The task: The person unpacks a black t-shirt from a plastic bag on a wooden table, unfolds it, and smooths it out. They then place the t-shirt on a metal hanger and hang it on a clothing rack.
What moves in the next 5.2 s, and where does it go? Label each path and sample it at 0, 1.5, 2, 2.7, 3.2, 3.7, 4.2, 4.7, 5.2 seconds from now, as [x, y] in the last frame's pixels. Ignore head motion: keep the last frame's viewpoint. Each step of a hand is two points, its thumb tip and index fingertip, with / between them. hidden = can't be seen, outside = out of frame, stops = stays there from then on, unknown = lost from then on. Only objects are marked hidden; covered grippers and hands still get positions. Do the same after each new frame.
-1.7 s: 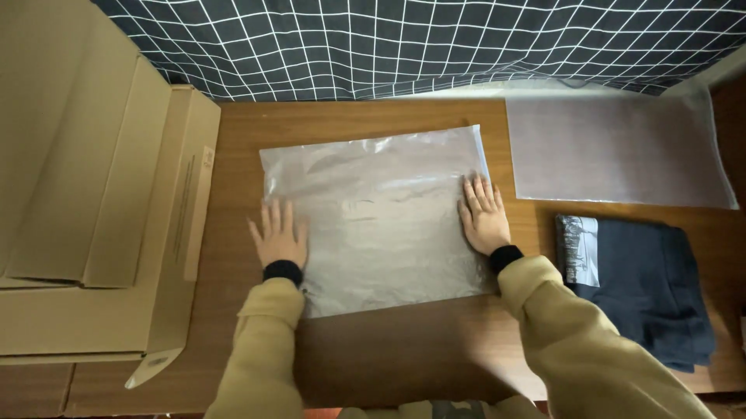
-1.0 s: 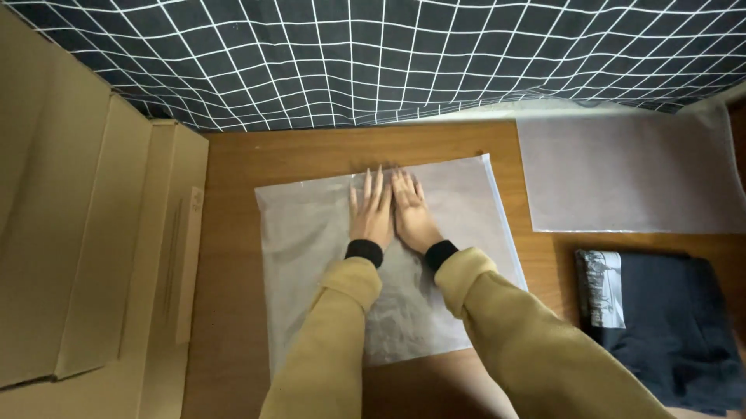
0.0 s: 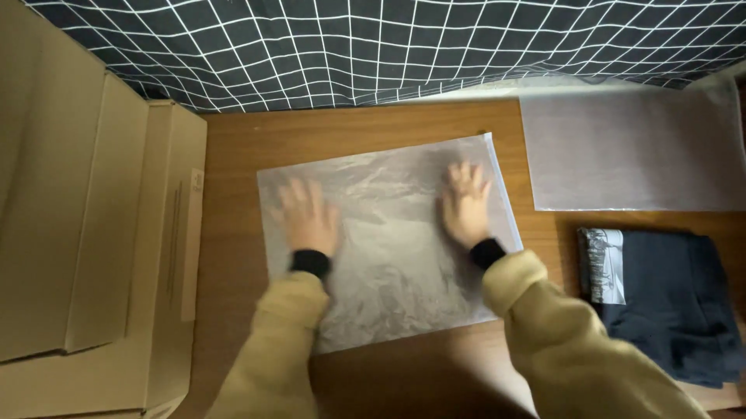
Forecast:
translucent plastic zip bag: [387, 240] [394, 240] [453, 224] [633, 171] [635, 146] [632, 145] [658, 136] [649, 134] [679, 126]
left hand: [335, 207]/[314, 182] [275, 248]/[263, 247] [313, 217]/[306, 217] [513, 144]/[506, 141] [529, 136]/[523, 138] [529, 133]/[514, 130] [581, 219]/[596, 184] [577, 211]/[588, 186] [593, 189]/[601, 161]
right hand: [444, 196]/[451, 167] [516, 231]/[522, 229] [594, 210]/[595, 213] outside outside [744, 153]/[745, 153] [717, 175]/outside [711, 194]/outside [610, 184]/[617, 153]

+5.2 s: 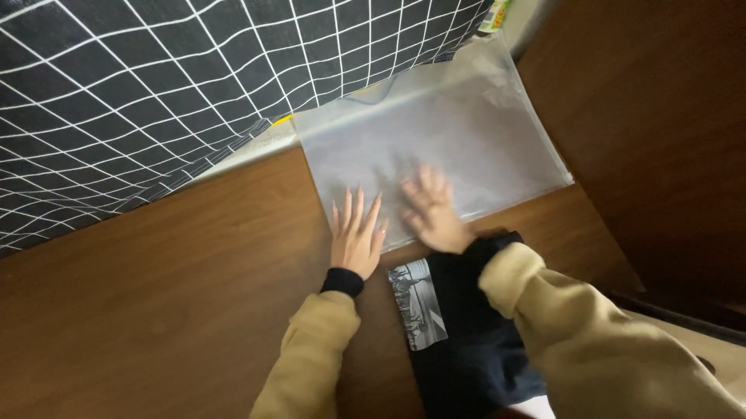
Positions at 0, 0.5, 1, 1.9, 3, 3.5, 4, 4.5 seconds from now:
black printed t-shirt: [466, 326] [466, 326] [466, 326] [466, 326] [466, 326] [466, 326] [461, 363] [361, 391]
left hand: [383, 227]/[381, 197] [383, 225]/[378, 194] [369, 215]/[343, 187] [381, 214]/[353, 183] [383, 213]/[354, 184] [363, 217]/[328, 194] [333, 284]/[310, 261] [234, 370]/[223, 342]
right hand: [405, 212]/[401, 178] [469, 179]/[469, 148] [398, 182]/[389, 180] [460, 119]/[461, 94] [494, 152]/[502, 125] [482, 166]/[494, 139] [413, 343]/[406, 306] [306, 374]/[308, 330]

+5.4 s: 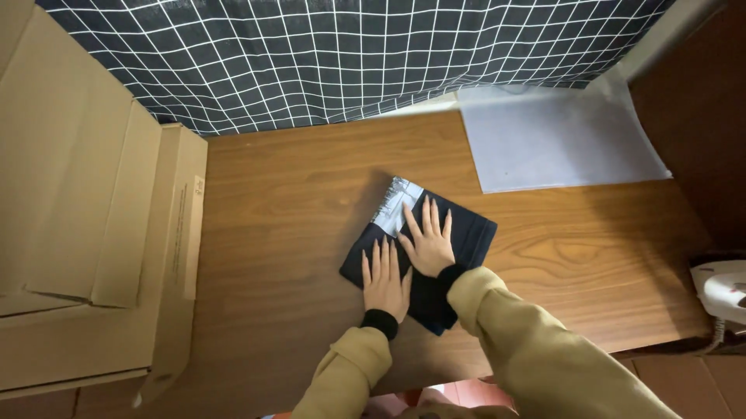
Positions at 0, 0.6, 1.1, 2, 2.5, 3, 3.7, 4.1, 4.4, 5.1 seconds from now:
black printed t-shirt: [420, 253] [426, 261] [405, 258] [442, 240] [424, 251] stops
left hand: [411, 272]/[394, 244] [403, 276]/[398, 245] [365, 278]/[355, 251] [375, 260]/[354, 235] [357, 263]/[332, 238] [407, 231]/[407, 206] [360, 235]/[348, 212] [368, 264]/[352, 236] [357, 283]/[338, 259] [310, 304]/[297, 308]
right hand: [398, 235]/[403, 205] [426, 329]/[411, 283] [396, 335]/[378, 282] [564, 220]/[565, 204] [574, 237]/[575, 226] [419, 228]/[410, 200] [475, 217]/[482, 191] [447, 247]/[449, 221] [473, 255]/[477, 228] [549, 261]/[549, 266]

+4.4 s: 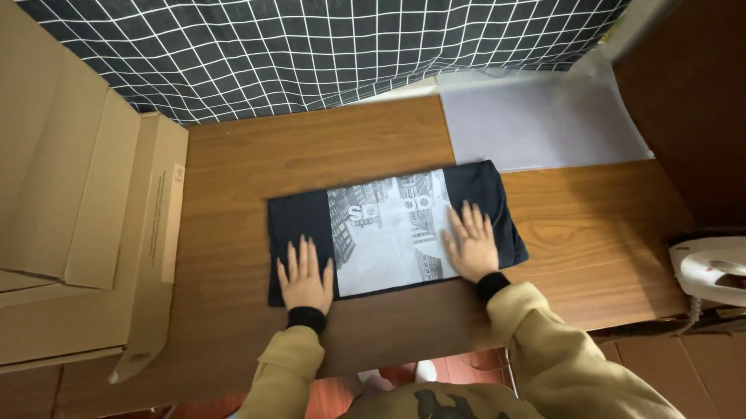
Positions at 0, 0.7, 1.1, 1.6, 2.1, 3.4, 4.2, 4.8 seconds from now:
black printed t-shirt: [393, 233] [396, 232] [396, 232] [397, 236] [398, 267] [394, 226] stops
left hand: [330, 264]/[310, 241] [286, 286]/[275, 291] [303, 280]/[293, 290] [305, 255]/[269, 228] [277, 237]/[288, 233] [388, 255]/[380, 225] [307, 290]/[286, 267] [383, 262]/[377, 234]
right hand: [445, 236]/[450, 209] [523, 241]/[525, 246] [500, 238]/[510, 252] [496, 211]/[501, 190] [533, 165]/[505, 202] [400, 252]/[393, 228] [490, 251]/[495, 227] [431, 243]/[422, 223]

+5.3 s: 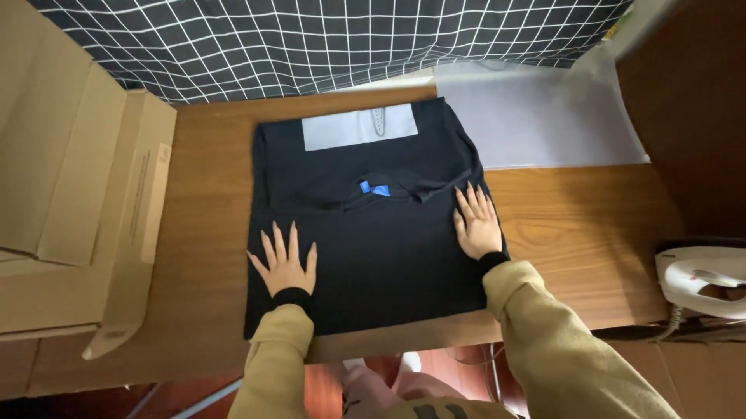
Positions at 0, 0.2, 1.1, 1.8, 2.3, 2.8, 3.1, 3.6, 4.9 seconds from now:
black printed t-shirt: [373, 218] [374, 230] [393, 262] [404, 266] [401, 267] [401, 269] [392, 218] [394, 227] [394, 227]
left hand: [314, 248]/[293, 223] [317, 264]/[297, 239] [329, 333]/[294, 310] [296, 288]/[283, 272] [302, 255]/[279, 224] [303, 198]/[309, 201] [284, 143]/[267, 137] [339, 199]/[333, 174] [324, 304]/[303, 273]
right hand: [455, 213]/[457, 190] [460, 224]/[461, 200] [483, 294]/[486, 266] [526, 252]/[529, 252] [491, 231]/[505, 205] [507, 159]/[487, 198] [513, 112]/[500, 110] [442, 192]/[443, 168] [487, 271]/[496, 245]

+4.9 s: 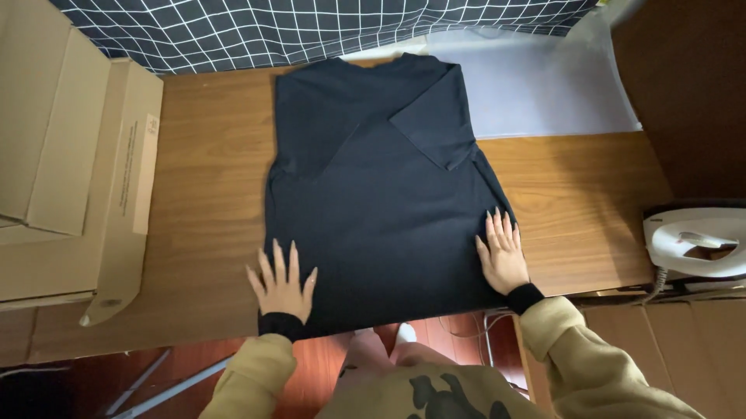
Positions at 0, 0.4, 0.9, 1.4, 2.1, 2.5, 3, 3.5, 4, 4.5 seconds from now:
black printed t-shirt: [385, 204] [385, 204] [385, 204] [385, 204] [392, 206] [397, 218] [398, 215] [391, 213] [385, 215] [381, 209]
left hand: [316, 276]/[296, 246] [400, 270]/[398, 239] [322, 234]/[306, 207] [393, 230]/[399, 210] [356, 211]/[348, 183] [364, 252]/[351, 223] [373, 215]/[359, 190] [345, 179]/[331, 152] [226, 209]/[199, 188] [281, 164]/[274, 142]
right hand: [478, 243]/[488, 217] [394, 254]/[388, 229] [474, 212]/[483, 188] [395, 220]/[386, 201] [465, 194]/[467, 172] [479, 228]/[482, 204] [419, 205]/[419, 186] [411, 201]/[412, 177] [411, 199]/[411, 176] [414, 196]/[422, 175]

